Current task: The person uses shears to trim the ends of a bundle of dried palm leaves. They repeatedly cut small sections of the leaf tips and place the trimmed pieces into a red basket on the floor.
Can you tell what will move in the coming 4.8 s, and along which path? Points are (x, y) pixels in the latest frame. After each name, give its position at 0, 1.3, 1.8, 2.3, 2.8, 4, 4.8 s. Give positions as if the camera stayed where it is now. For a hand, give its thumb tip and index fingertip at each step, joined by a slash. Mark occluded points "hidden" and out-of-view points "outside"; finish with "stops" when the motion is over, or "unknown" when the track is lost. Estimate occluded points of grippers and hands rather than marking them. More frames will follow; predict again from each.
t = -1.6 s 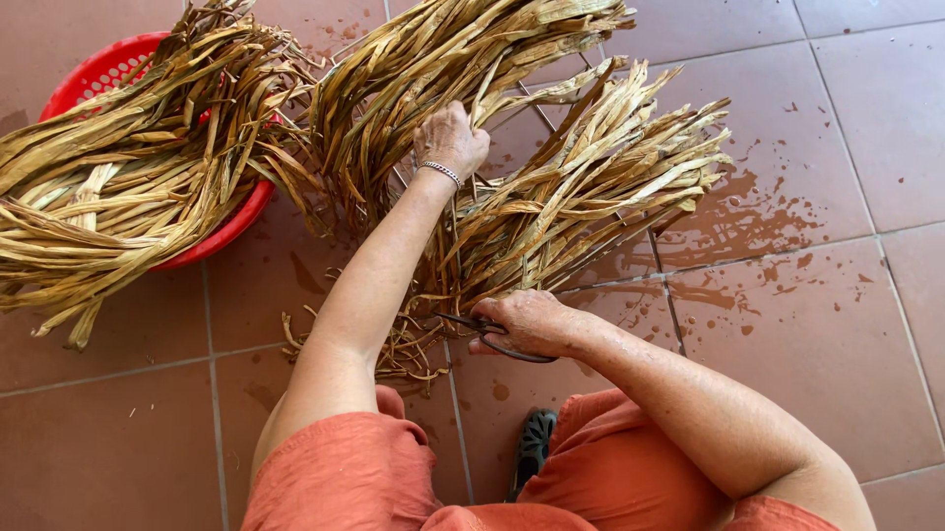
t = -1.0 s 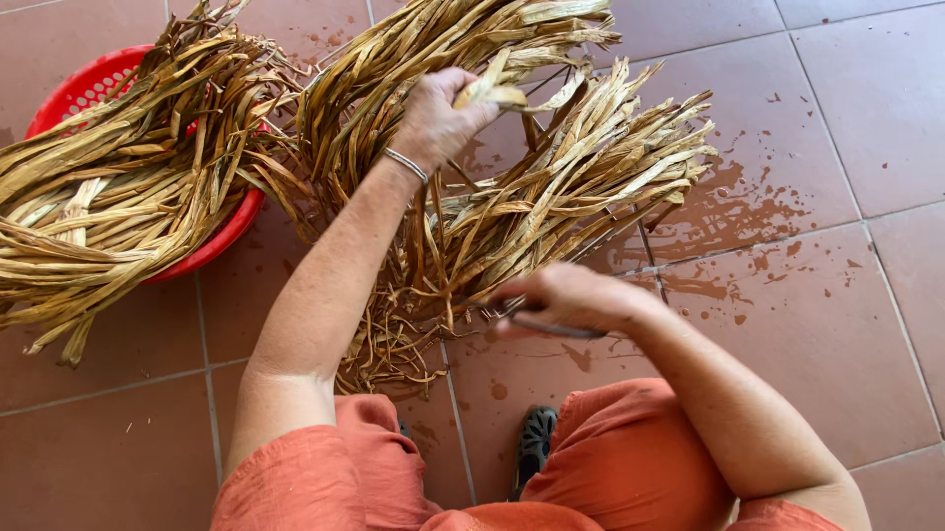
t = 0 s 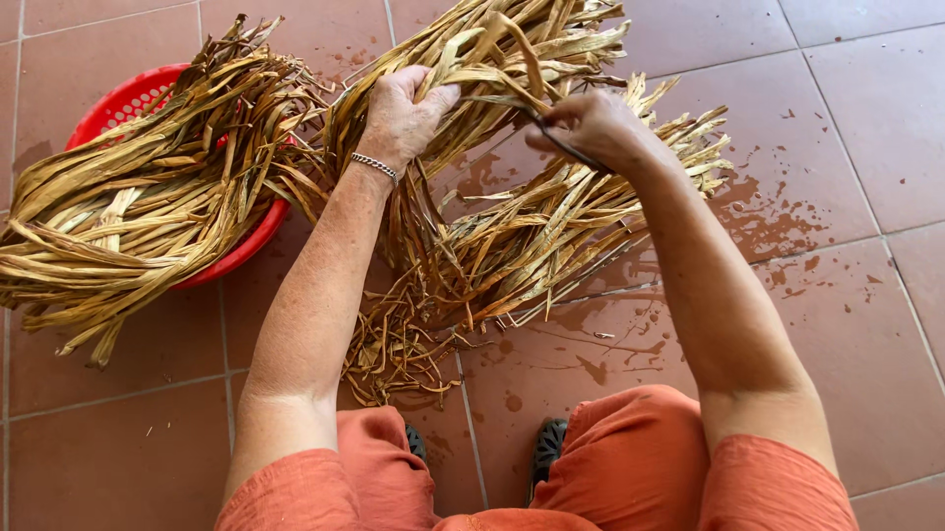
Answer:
black metal shears: (552, 133) (721, 178) (736, 181) (539, 277) (544, 283) (524, 291) (482, 293)
small bunch of dried palm leaves: (428, 111) (544, 203) (542, 197) hidden hidden hidden hidden
left hand: (458, 86)/(454, 87) (522, 215)/(522, 191) (491, 192)/(487, 166) (422, 261)/(432, 227) (468, 291)/(487, 267) (429, 214)/(433, 204) (407, 255)/(419, 221)
right hand: (529, 138)/(541, 133) (695, 191)/(721, 166) (702, 183)/(718, 158) (548, 246)/(509, 269) (536, 244)/(514, 281) (516, 262)/(499, 288) (473, 263)/(462, 295)

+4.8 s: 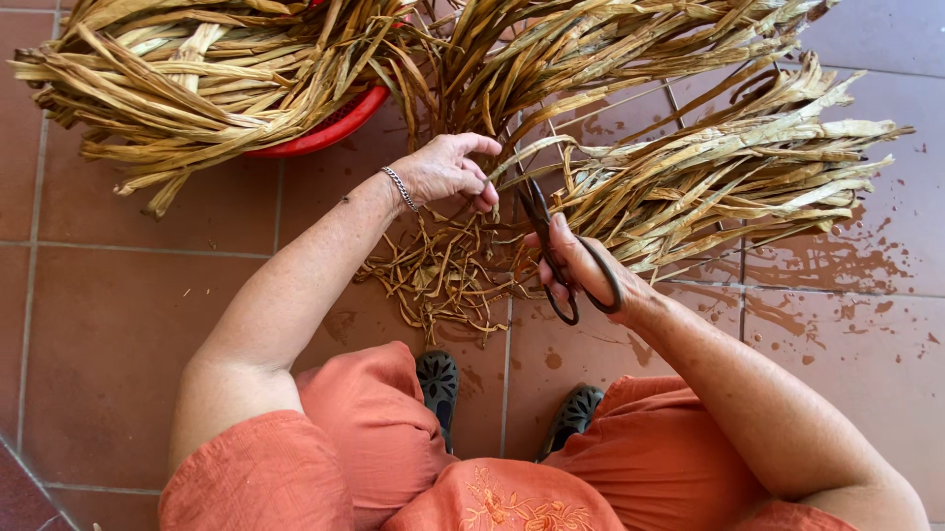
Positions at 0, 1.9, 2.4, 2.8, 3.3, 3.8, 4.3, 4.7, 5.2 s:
black metal shears: (554, 248) (523, 308) (493, 311) (485, 305) (524, 333) (541, 332) (539, 327) (523, 327) (510, 326)
dried palm leaf strip: hidden (532, 131) (565, 148) (593, 163) (632, 183) hidden hidden hidden hidden
long dried palm leaf strip: hidden hidden hidden hidden hidden (548, 104) (573, 99) (619, 80) (782, 126)
left hand: (481, 186)/(499, 153) (536, 148)/(530, 149) unknown
right hand: (560, 215)/(527, 243) (496, 331)/(527, 304) (472, 339)/(510, 309) (466, 341)/(509, 313) (506, 373)/(544, 337) (522, 368)/(557, 332) (519, 360)/(558, 327) (506, 362)/(551, 332) (498, 362)/(539, 332)

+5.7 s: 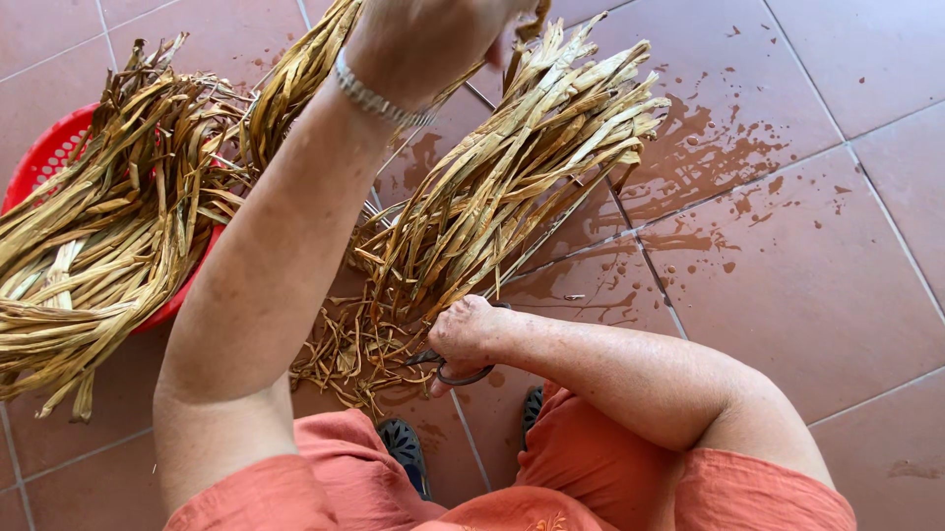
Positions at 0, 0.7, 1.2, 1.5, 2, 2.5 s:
black metal shears: (440, 363) (477, 350) (489, 324) (481, 344) (463, 363) (471, 344)
long dried palm leaf strip: (525, 147) (515, 201) (507, 195) (511, 205) (500, 216) (511, 203)
right hand: (438, 402)/(468, 350) (468, 386)/(495, 356) (458, 338)/(484, 336) (451, 349)/(486, 360) (429, 363)/(455, 376) (440, 348)/(470, 361)

